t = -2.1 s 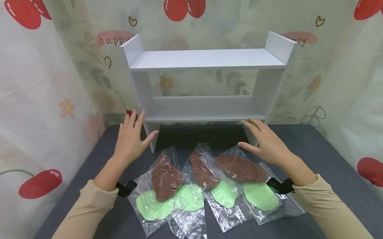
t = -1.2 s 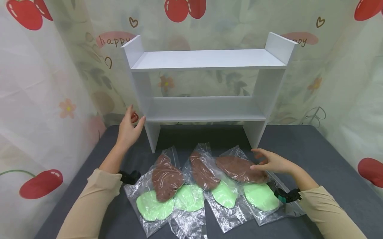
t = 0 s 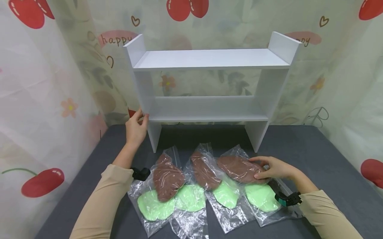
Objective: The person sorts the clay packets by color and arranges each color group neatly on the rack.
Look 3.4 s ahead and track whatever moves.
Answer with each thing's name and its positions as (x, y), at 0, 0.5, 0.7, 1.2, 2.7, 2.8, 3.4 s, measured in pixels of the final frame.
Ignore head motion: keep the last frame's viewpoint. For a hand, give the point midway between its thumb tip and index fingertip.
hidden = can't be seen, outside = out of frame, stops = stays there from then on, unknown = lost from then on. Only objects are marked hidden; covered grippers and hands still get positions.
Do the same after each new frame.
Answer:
brown clay in clear bag: (241, 169) (241, 167) (240, 164) (237, 159) (225, 135) (224, 132) (217, 109)
right hand: (250, 166) (251, 161) (250, 159) (248, 154) (244, 131) (244, 128) (239, 106)

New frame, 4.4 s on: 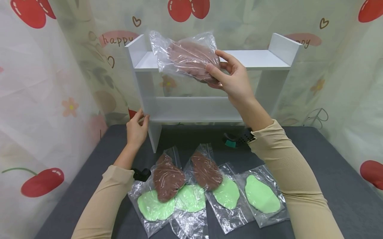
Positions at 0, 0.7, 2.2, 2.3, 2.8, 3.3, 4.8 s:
brown clay in clear bag: (194, 61) (176, 58) (169, 59) stops
right hand: (210, 61) (189, 55) (192, 72) (195, 78) (204, 121) (214, 145) (212, 167)

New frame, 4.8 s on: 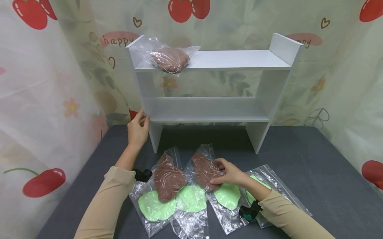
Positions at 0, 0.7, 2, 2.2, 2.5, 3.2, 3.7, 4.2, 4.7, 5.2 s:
brown clay in clear bag: (207, 171) (207, 172) (209, 166) (211, 163) (212, 159) (215, 154) (216, 154) (219, 147) (221, 133) (223, 113)
right hand: (213, 168) (211, 168) (216, 161) (218, 158) (220, 155) (224, 149) (227, 149) (232, 144) (237, 132) (242, 115)

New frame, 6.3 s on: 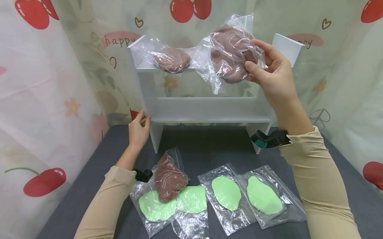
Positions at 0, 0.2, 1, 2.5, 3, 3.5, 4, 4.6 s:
brown clay in clear bag: (233, 54) (234, 53) (228, 56) (220, 58) stops
right hand: (246, 55) (244, 52) (237, 53) (243, 66) (225, 103) (202, 145) (188, 164) (182, 170)

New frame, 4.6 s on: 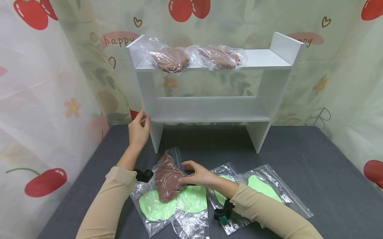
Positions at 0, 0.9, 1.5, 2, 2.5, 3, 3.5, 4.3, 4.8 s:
brown clay in clear bag: (170, 179) (172, 173) (182, 161) (189, 160) (194, 161) (200, 153) (209, 137) (238, 87) (254, 67)
right hand: (181, 170) (183, 165) (194, 154) (200, 152) (206, 152) (217, 144) (231, 132) (266, 91) (278, 72)

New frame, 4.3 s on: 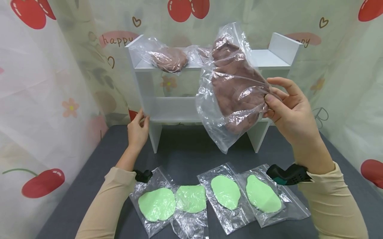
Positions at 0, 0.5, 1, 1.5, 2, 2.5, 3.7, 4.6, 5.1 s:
brown clay in clear bag: (238, 88) (253, 67) (265, 52) (270, 44) (264, 51) (263, 53) stops
right hand: (265, 91) (277, 73) (286, 55) (296, 42) (277, 49) (275, 52) (264, 83) (246, 150) (252, 165)

